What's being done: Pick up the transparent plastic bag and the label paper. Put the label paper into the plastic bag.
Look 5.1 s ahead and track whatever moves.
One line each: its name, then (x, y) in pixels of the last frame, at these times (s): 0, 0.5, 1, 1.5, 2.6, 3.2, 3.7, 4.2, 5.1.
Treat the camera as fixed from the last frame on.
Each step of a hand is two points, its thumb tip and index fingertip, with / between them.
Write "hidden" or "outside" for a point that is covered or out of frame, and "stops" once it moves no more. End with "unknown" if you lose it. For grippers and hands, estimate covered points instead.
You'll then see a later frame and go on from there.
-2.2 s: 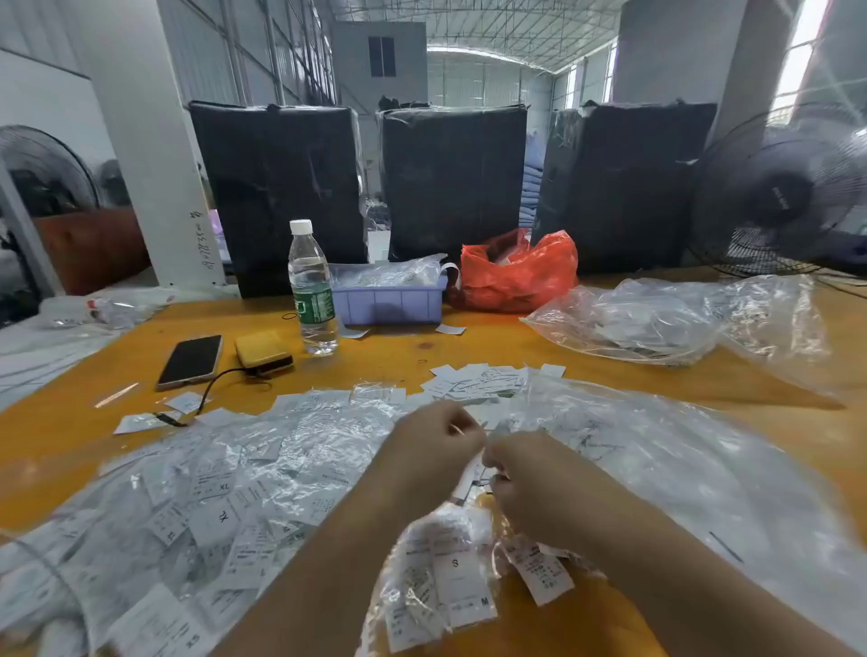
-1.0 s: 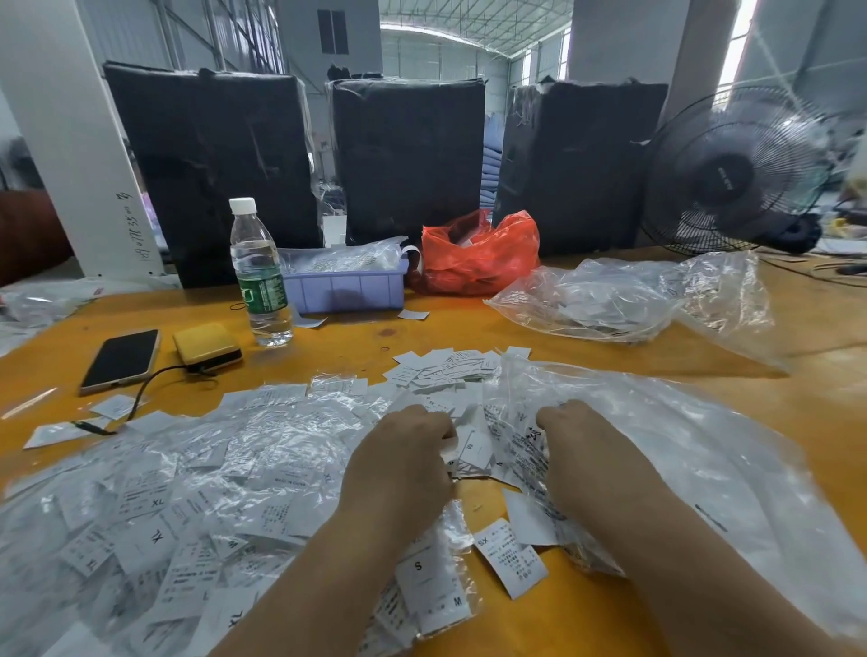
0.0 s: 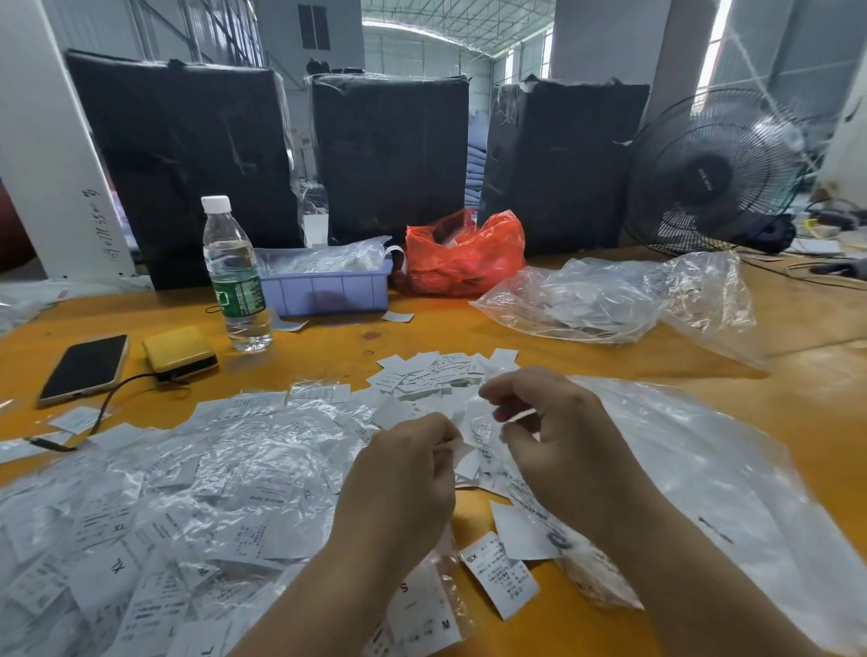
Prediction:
small transparent plastic bag: (463, 454) (407, 430) (389, 458) (376, 446) (318, 430) (360, 459) (370, 441) (304, 421) (337, 435)
white XS label paper: hidden hidden hidden hidden (323, 461) hidden hidden (390, 456) (384, 434)
left hand: (451, 438)/(466, 438) (362, 396)/(398, 407) (382, 435)/(395, 466) (356, 419)/(353, 449) (329, 416)/(343, 417) (373, 435)/(371, 435) (369, 431)/(381, 430) (295, 408)/(286, 387) (333, 431)/(343, 426)
right hand: (513, 420)/(475, 389) (426, 401)/(434, 346) (402, 439)/(389, 413) (432, 434)/(380, 431) (377, 459)/(378, 465) (348, 471)/(361, 494) (366, 474)/(365, 488) (401, 442)/(446, 439) (374, 455)/(358, 444)

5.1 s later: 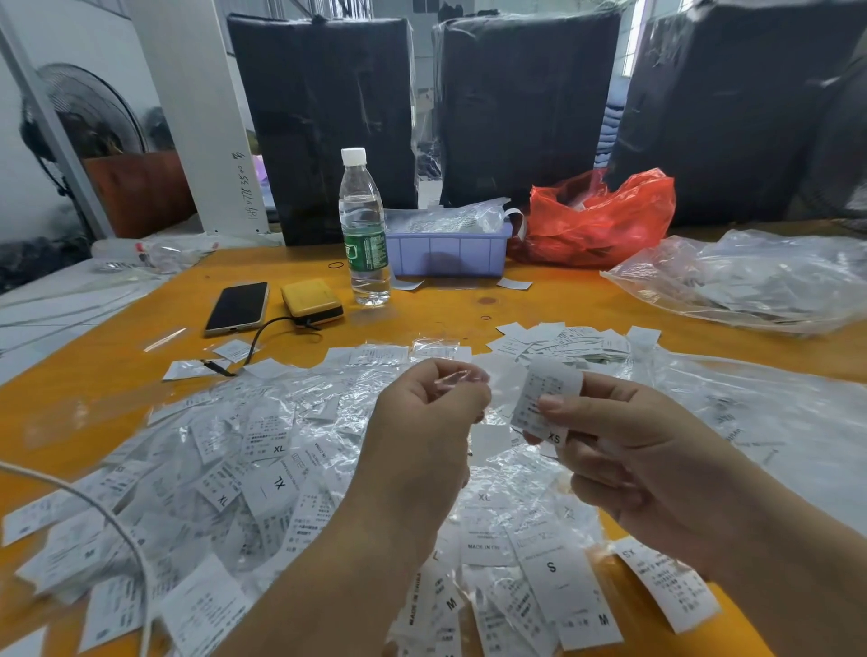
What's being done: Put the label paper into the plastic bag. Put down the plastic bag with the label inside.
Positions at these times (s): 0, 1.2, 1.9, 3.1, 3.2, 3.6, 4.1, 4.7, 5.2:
small transparent plastic bag: (488, 393) (502, 404) (530, 402) (525, 424) (525, 426) (528, 444) (512, 443) (561, 576) (582, 620)
white XS label paper: (546, 398) (560, 382) (584, 357) (565, 394) (560, 398) (533, 444) (512, 445) (572, 594) (593, 638)
left hand: (483, 388)/(496, 384) (506, 389)/(504, 414) (567, 445)/(555, 458) (531, 395)/(543, 422) (531, 398)/(543, 422) (540, 394)/(549, 422) (524, 387)/(534, 411) (513, 458)/(509, 467) (547, 549)/(522, 503)
right hand: (539, 419)/(511, 406) (556, 403)/(537, 389) (575, 379)/(567, 366) (556, 428)/(536, 410) (552, 422)/(531, 411) (554, 418)/(545, 418) (520, 417)/(522, 409) (544, 513)/(525, 504) (551, 566)/(520, 527)

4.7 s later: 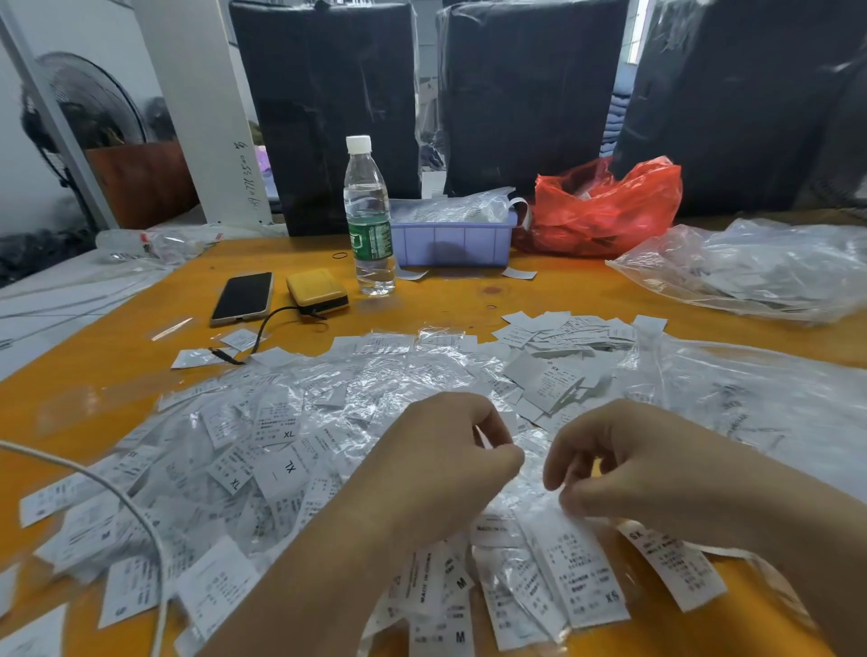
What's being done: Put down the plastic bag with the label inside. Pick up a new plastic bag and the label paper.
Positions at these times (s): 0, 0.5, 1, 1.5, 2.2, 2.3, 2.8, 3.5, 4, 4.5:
small transparent plastic bag: (569, 555) (589, 598) (610, 607) (622, 595) (597, 538) (585, 511) (589, 480) (615, 519) (610, 472) (628, 539)
white XS label paper: (580, 573) (600, 615) (628, 625) (637, 609) (613, 550) (594, 519) (596, 492) (625, 530) (619, 485) (640, 551)
bagged S label: hidden hidden hidden hidden hidden hidden (577, 491) (591, 520) (587, 473) (601, 540)
bagged M label: (596, 602) (596, 602) (596, 602) (596, 602) (596, 602) (596, 602) (596, 602) (596, 602) (596, 602) (565, 554)
left hand: (521, 441)/(517, 451) (555, 530)/(530, 486) (488, 442)/(483, 429) (535, 466)/(530, 455) (557, 483)/(558, 477) (561, 463)/(555, 460) (541, 424)/(552, 445) (549, 485)/(548, 492) (488, 399)/(479, 377) (575, 495)/(568, 491)
right hand: (552, 496)/(533, 486) (559, 546)/(529, 509) (542, 561)/(508, 478) (554, 549)/(516, 484) (570, 525)/(561, 492) (565, 498)/(562, 464) (564, 477)/(615, 475) (595, 534)/(611, 510) (590, 474)/(616, 450) (597, 547)/(613, 517)

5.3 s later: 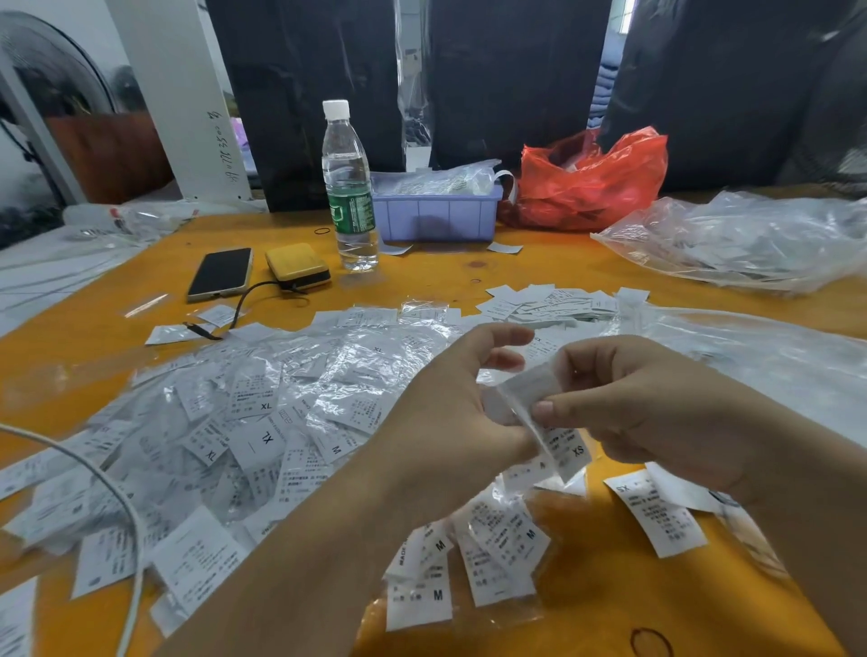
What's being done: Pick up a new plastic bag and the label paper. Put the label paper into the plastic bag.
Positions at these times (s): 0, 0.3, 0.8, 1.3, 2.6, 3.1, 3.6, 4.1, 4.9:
small transparent plastic bag: (549, 427) (555, 428) (578, 404) (578, 409) (582, 448) (552, 483) (575, 469) (583, 537) (585, 565)
white XS label paper: (559, 440) (563, 440) (585, 415) (584, 418) (593, 462) (560, 496) (587, 490) (599, 558) (602, 585)
bagged S label: (528, 400) (532, 405) (562, 383) (561, 387) (558, 423) (537, 461) (556, 438) (551, 504) (545, 533)
bagged M label: (512, 531) (512, 531) (512, 531) (512, 531) (512, 531) (500, 519) (531, 478) hidden hidden
bagged S label: (494, 574) (494, 574) (494, 574) (494, 574) (494, 574) (494, 574) (494, 574) (536, 567) (563, 612)
left hand: (546, 448)/(552, 335) (494, 428)/(553, 340) (515, 435)/(519, 380) (497, 419)/(525, 410) (493, 436)/(507, 429) (512, 490)/(501, 474) (519, 522)/(529, 441) (502, 489)/(503, 447) (462, 451)/(460, 428)
right hand: (535, 436)/(547, 423) (544, 431)/(561, 419) (567, 407)/(569, 400) (564, 408)/(578, 403) (578, 456)/(523, 402) (543, 502)/(537, 493) (573, 489)/(556, 464) (551, 548)/(548, 521) (532, 579)/(506, 465)

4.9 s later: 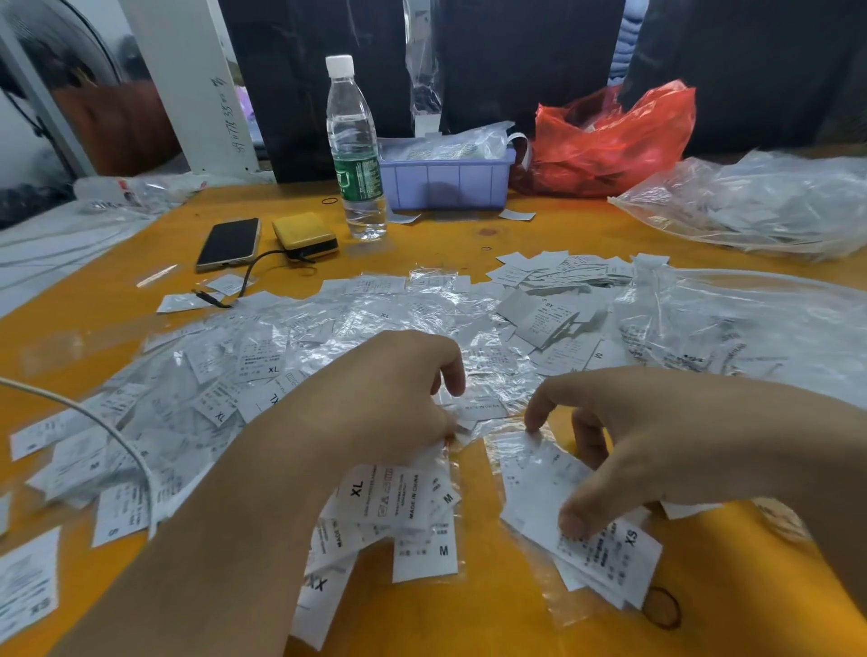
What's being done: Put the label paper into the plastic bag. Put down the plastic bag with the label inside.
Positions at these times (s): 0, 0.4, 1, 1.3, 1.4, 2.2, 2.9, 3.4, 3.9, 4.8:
small transparent plastic bag: (593, 526) (583, 519) (594, 554) (598, 522) (597, 520) (600, 526) (567, 519) (553, 494) stops
white XS label paper: (611, 545) (599, 533) (609, 563) (615, 538) (613, 530) (618, 544) (578, 532) (558, 506) (560, 499) (560, 499)
small transparent plastic bag: hidden hidden hidden hidden hidden hidden hidden hidden (572, 381) (525, 319)
bagged S label: (569, 569) (565, 566) hidden hidden hidden hidden hidden hidden (606, 549) (606, 549)
bagged M label: (425, 547) (425, 547) (464, 522) (468, 522) (487, 523) (523, 523) (531, 519) (552, 550) (509, 518) (509, 518)
left hand: (469, 415)/(467, 392) (465, 455)/(457, 413) (467, 478)/(459, 418) (481, 504)/(473, 438) (495, 503)/(480, 440) (507, 510)/(471, 453) (520, 482)/(521, 428) (546, 513)/(534, 439) (589, 356)/(544, 375) (524, 312)/(528, 332)
right hand: (538, 538)/(514, 427) (533, 520)/(537, 419) (498, 582)/(527, 482) (522, 544)/(552, 462) (500, 512)/(554, 454) (566, 546)/(609, 484) (529, 515)/(551, 447) (575, 549)/(603, 497) (559, 366)/(507, 347) (554, 317)/(541, 293)

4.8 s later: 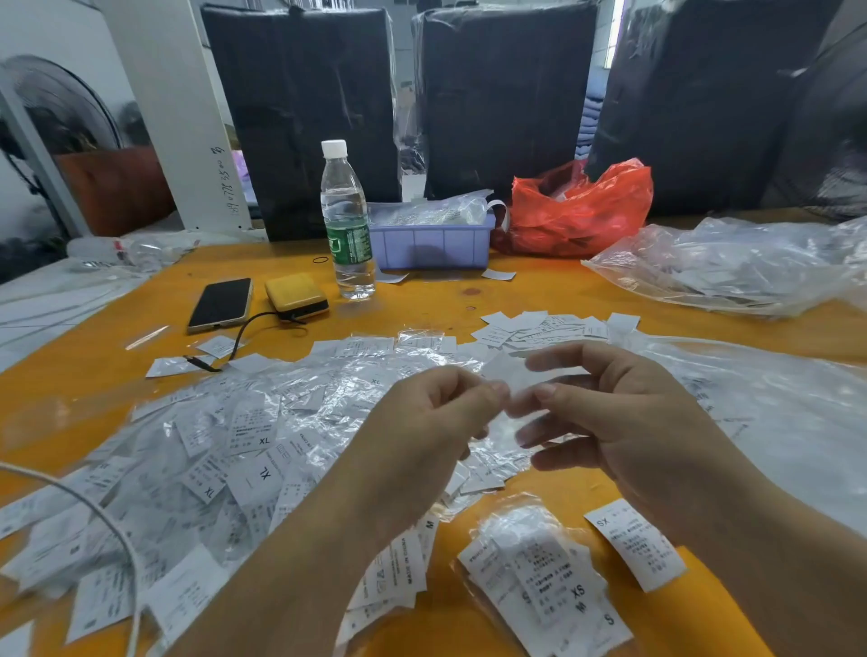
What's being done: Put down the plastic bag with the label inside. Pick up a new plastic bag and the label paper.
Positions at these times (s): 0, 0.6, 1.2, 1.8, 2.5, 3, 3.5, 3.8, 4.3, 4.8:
white XS label paper: (635, 545) (635, 545) (640, 542) (567, 422) (542, 414) (560, 368) (574, 358) (566, 361) (571, 357) (570, 365)
left hand: (507, 390)/(511, 406) (496, 376)/(508, 398) (504, 409)/(512, 421) (500, 399)/(502, 413) (513, 383)/(512, 413) (517, 380)/(520, 425) (529, 396)/(534, 420) (524, 398)/(531, 426) (548, 407)/(518, 435) (544, 405)/(520, 424)
right hand: (534, 390)/(522, 367) (527, 413)/(529, 381) (616, 537)/(557, 485) (548, 413)/(553, 399) (535, 424)/(526, 411) (568, 357)/(566, 375) (571, 362)/(566, 358) (567, 375)/(558, 364) (572, 376)/(565, 350) (577, 386)/(563, 352)

